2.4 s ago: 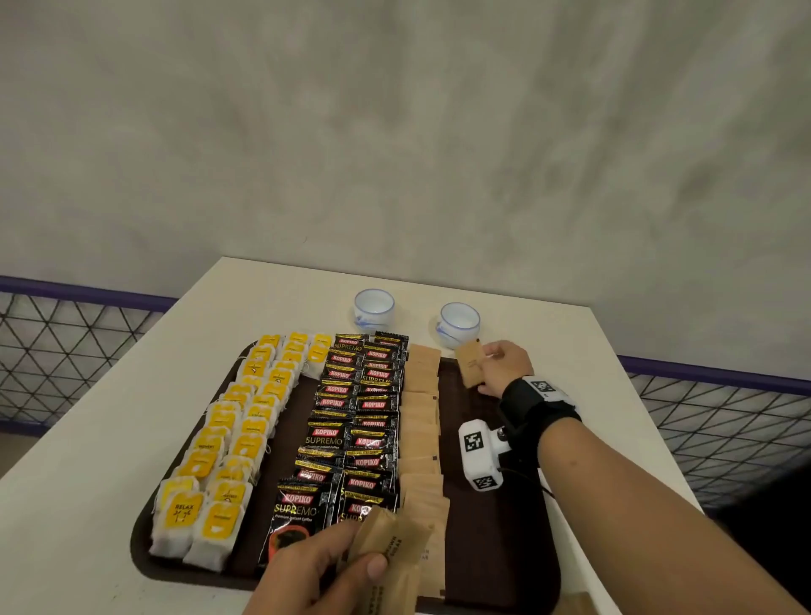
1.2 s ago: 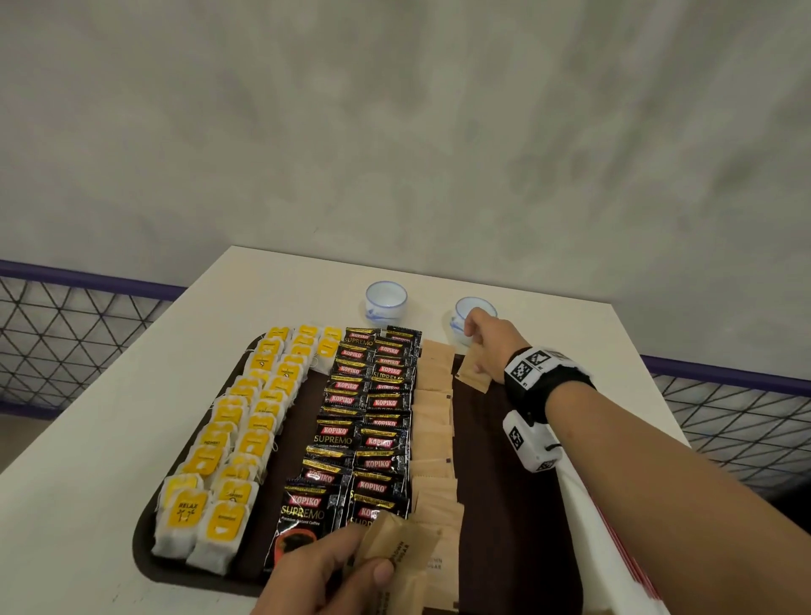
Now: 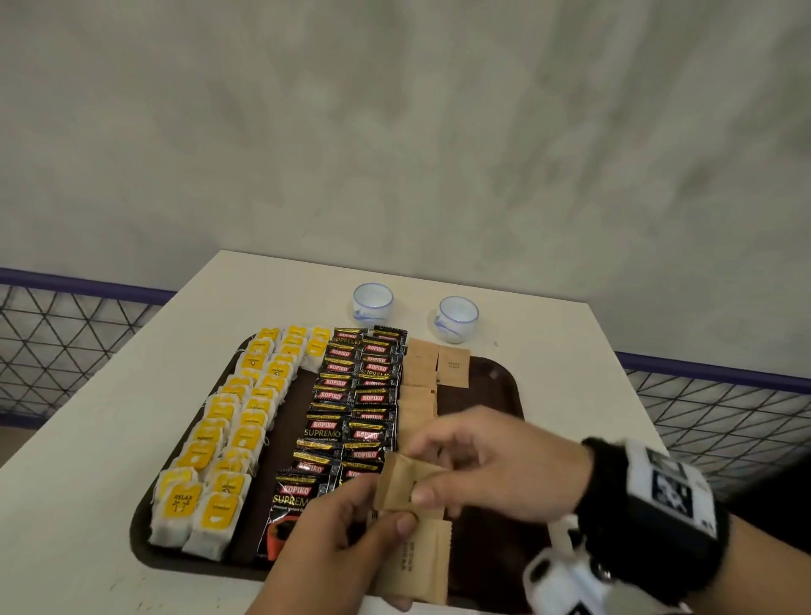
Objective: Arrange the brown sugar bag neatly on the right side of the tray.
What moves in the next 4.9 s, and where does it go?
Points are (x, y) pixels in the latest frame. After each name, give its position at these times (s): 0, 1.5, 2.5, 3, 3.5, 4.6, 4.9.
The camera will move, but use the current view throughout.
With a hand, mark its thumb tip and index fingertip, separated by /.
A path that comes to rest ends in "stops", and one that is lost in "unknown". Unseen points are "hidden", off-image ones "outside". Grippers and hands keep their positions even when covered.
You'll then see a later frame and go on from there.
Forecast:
brown sugar packet: (412, 484) (462, 389) (454, 377) (458, 368) stops
brown sugar packet: (416, 558) (391, 572) (407, 486) (434, 448) hidden (456, 392) (456, 392)
left hand: (408, 524)/(423, 498) (396, 573)/(399, 554) (392, 509)/(411, 465) (423, 506)/(431, 449) unknown
right hand: (409, 493)/(396, 475) (472, 396)/(478, 391) (468, 366)/(475, 375) (445, 451)/(438, 423) unknown

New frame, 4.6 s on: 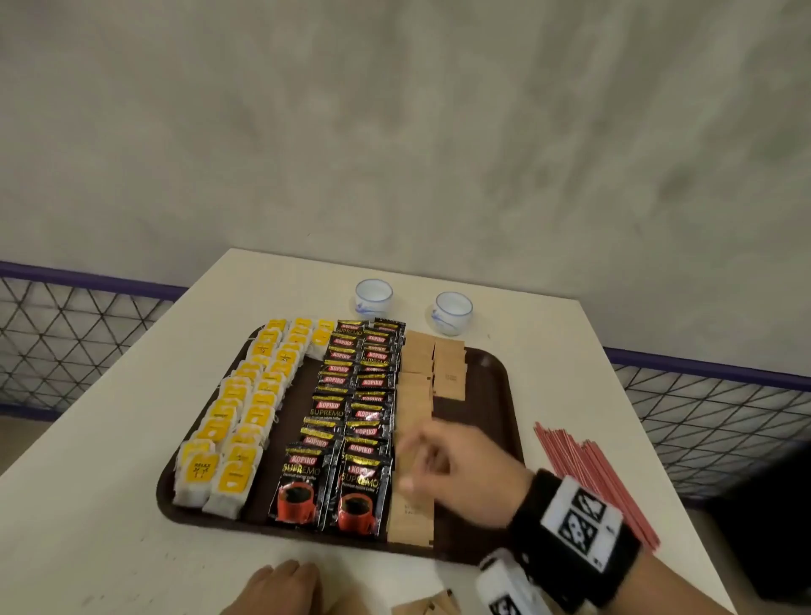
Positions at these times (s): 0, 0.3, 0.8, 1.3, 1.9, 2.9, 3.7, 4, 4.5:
brown sugar packet: hidden outside (420, 443) (430, 423) (482, 404) (481, 406) (474, 408) (455, 407) (446, 404)
brown sugar packet: hidden outside outside outside outside (408, 488) (387, 420) (387, 416) (387, 407)

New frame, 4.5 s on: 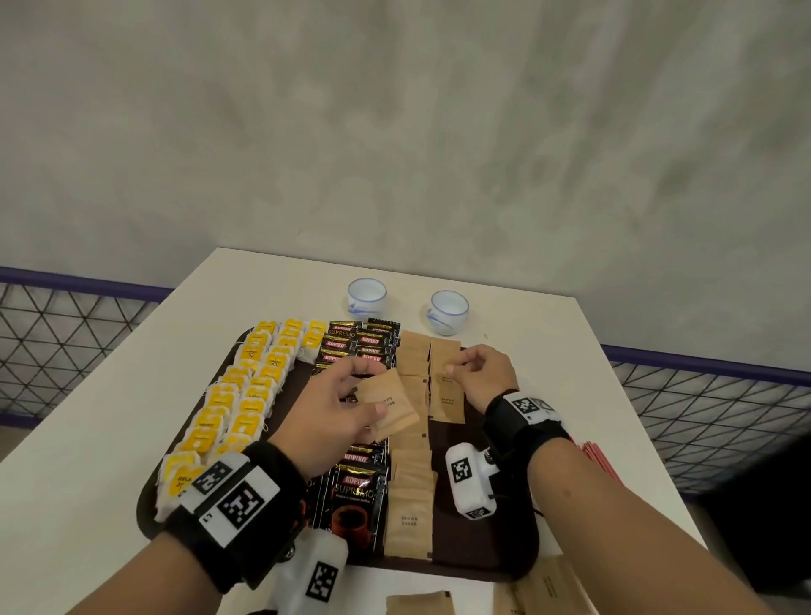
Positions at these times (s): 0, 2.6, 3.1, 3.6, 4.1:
brown sugar packet: (387, 402) (455, 422) (455, 422) (455, 422) hidden
brown sugar packet: (419, 605) (337, 606) (383, 498) (439, 452) (467, 428)
brown sugar packet: hidden outside outside (525, 466) (506, 411)
left hand: (384, 406)/(389, 371) (315, 600)/(320, 599) (363, 499)/(354, 471) (420, 436)/(435, 427) (463, 413)/(470, 411)
right hand: (445, 367)/(452, 364) outside (446, 607)/(415, 598) (530, 486)/(538, 467) (469, 451)/(471, 406)

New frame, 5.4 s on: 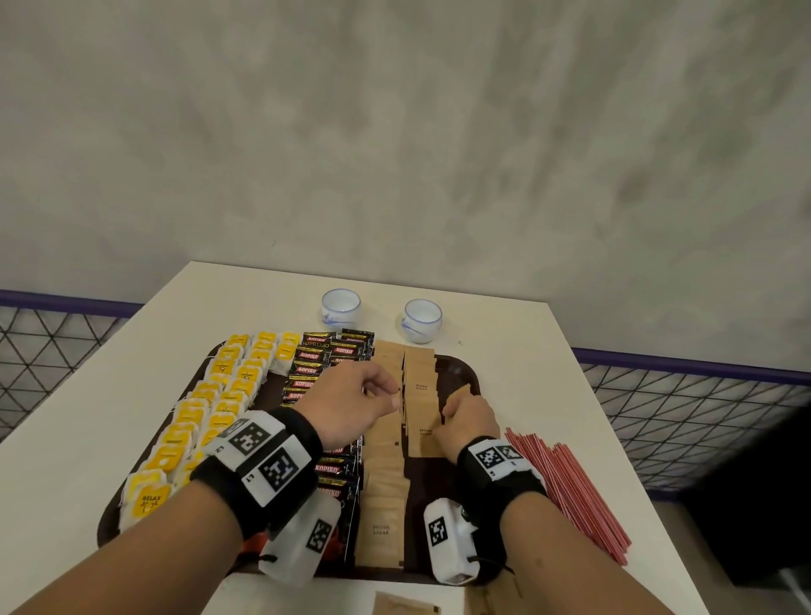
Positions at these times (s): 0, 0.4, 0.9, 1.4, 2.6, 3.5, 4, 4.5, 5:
brown sugar packet: (457, 398) (436, 400) (445, 431) (447, 428) (432, 445) (422, 442) stops
brown sugar packet: (405, 605) (405, 605) (405, 605) (405, 605) (405, 605) outside (384, 591) (362, 556) (339, 520)
brown sugar packet: hidden hidden hidden hidden hidden outside (472, 567) (460, 502) (451, 454)
left hand: (398, 394)/(399, 387) (426, 383)/(431, 361) (423, 436)/(418, 431) (431, 437)/(432, 432) (384, 503)/(383, 489) outside unknown
right hand: (441, 422)/(444, 413) (439, 415)/(458, 387) (458, 422)/(454, 421) (463, 429)/(470, 411) (435, 445)/(443, 429) (411, 588)/(409, 554) unknown

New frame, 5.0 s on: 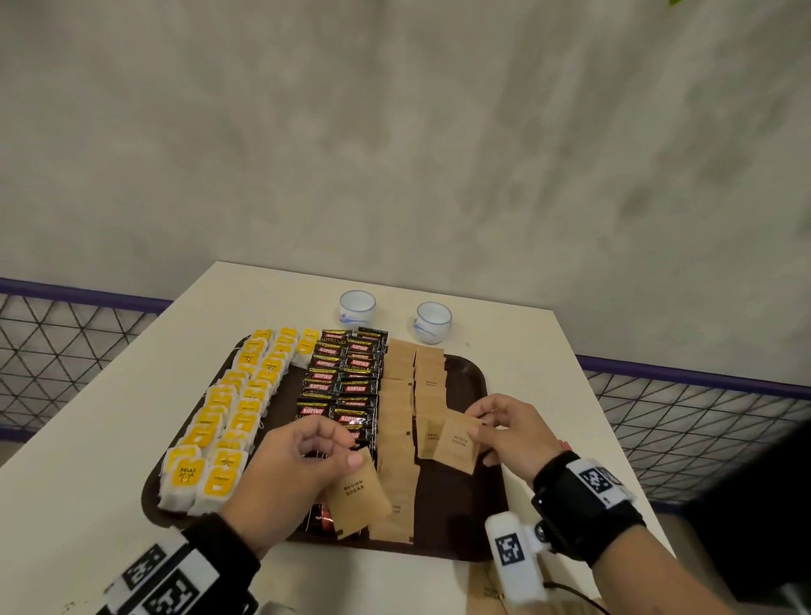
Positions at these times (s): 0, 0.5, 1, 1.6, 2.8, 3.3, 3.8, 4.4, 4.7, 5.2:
brown sugar packet: (356, 495) (345, 490) (340, 491) (346, 489) (417, 469) (432, 442) (433, 466) stops
brown sugar packet: (457, 441) (438, 456) (431, 451) (433, 448) (429, 426) hidden hidden hidden hidden hidden
left hand: (362, 454)/(355, 447) (346, 452)/(340, 447) (342, 451)/(337, 448) (348, 451)/(343, 443) (400, 466)/(386, 441) (408, 470)/(395, 458) (349, 455)/(345, 451) (349, 455)/(345, 451) (351, 462)/(348, 457) (369, 477)/(372, 480)
right hand: (472, 425)/(468, 420) (456, 449)/(448, 428) (443, 439)/(448, 423) (435, 445)/(451, 428) (435, 451)/(435, 449) (444, 459)/(449, 433) (455, 470)/(451, 450) (437, 457)/(450, 445) (437, 458)/(457, 457) (435, 460)/(453, 463)

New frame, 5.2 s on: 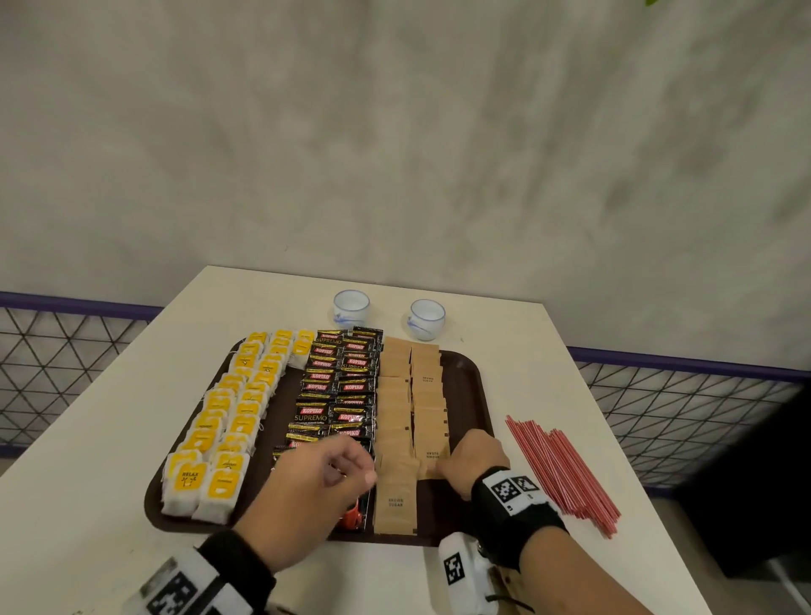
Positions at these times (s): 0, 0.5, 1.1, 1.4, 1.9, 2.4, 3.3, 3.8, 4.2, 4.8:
brown sugar packet: hidden hidden (519, 563) (519, 563) (506, 567) (508, 533) (442, 466) (428, 462) (429, 464) hidden
brown sugar packet: hidden hidden (487, 583) (487, 583) (492, 575) (499, 565) (363, 491) (353, 477) (367, 472) (430, 465)
left hand: (373, 471)/(376, 473) (433, 523)/(432, 503) (428, 526)/(431, 502) (456, 525)/(465, 493) outside/(503, 575) (506, 533)/(491, 517) (359, 469)/(368, 455) (351, 453)/(358, 442) (369, 454)/(379, 444) (405, 472)/(412, 444)
right hand: (436, 452)/(453, 455) (430, 455)/(449, 458) (556, 486)/(574, 487) (548, 593)/(550, 536) (511, 578)/(500, 561) (500, 557)/(512, 542) (448, 476)/(456, 460) (433, 461)/(449, 450) (441, 456)/(454, 450) (440, 481)/(435, 466)

